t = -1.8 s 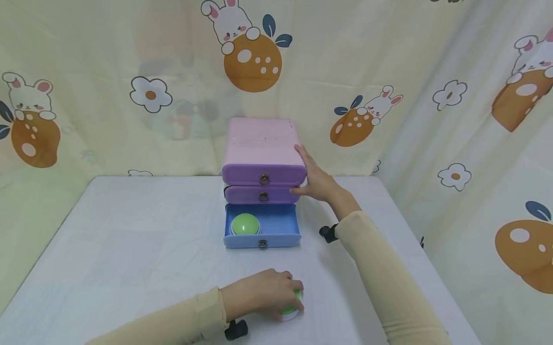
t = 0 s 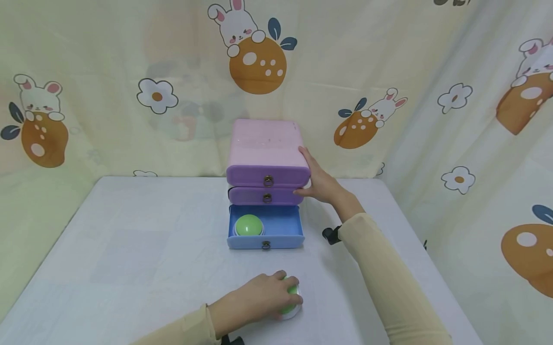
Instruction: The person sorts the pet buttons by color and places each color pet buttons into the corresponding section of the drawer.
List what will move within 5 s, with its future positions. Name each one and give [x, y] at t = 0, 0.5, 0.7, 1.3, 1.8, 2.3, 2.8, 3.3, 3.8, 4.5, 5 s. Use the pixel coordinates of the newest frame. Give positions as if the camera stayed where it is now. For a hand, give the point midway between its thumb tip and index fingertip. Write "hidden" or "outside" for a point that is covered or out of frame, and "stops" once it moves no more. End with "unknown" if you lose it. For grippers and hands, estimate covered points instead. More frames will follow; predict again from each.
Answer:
green pet button with white base: [284, 297] [280, 272] [278, 253] [269, 218] [268, 219] [272, 219] [272, 219] [274, 220] [278, 222] [283, 226] [284, 226]
left hand: [301, 308] [299, 278] [297, 259] [289, 220] [288, 219] [292, 222] [292, 222] [293, 223] [297, 228] stops

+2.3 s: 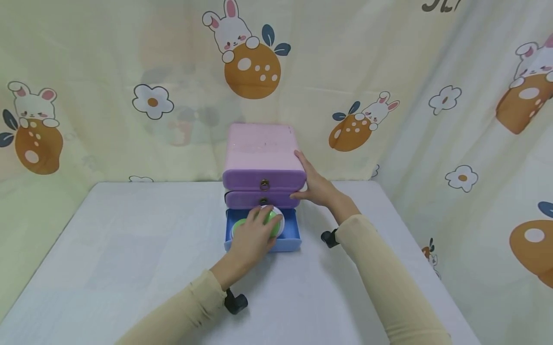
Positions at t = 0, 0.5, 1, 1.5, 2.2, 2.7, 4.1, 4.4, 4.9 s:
green pet button with white base: [268, 222] [268, 223] [270, 224] [274, 226] [279, 230] [280, 230] [274, 229] stops
left hand: [288, 226] [289, 226] [289, 227] [293, 231] [290, 235] [294, 235] [309, 219] [272, 202] [237, 211]

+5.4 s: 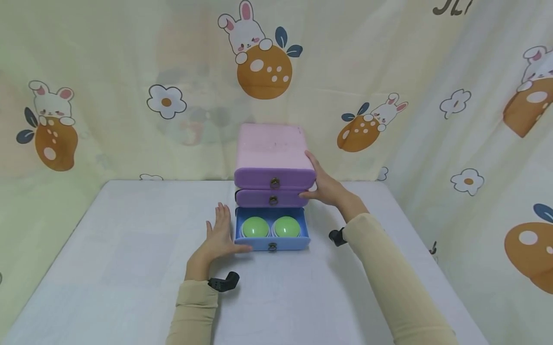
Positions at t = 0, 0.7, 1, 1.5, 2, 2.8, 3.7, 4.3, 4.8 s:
blue plastic drawer: [272, 232] [272, 231] [271, 231] hidden hidden [272, 226] [271, 224] stops

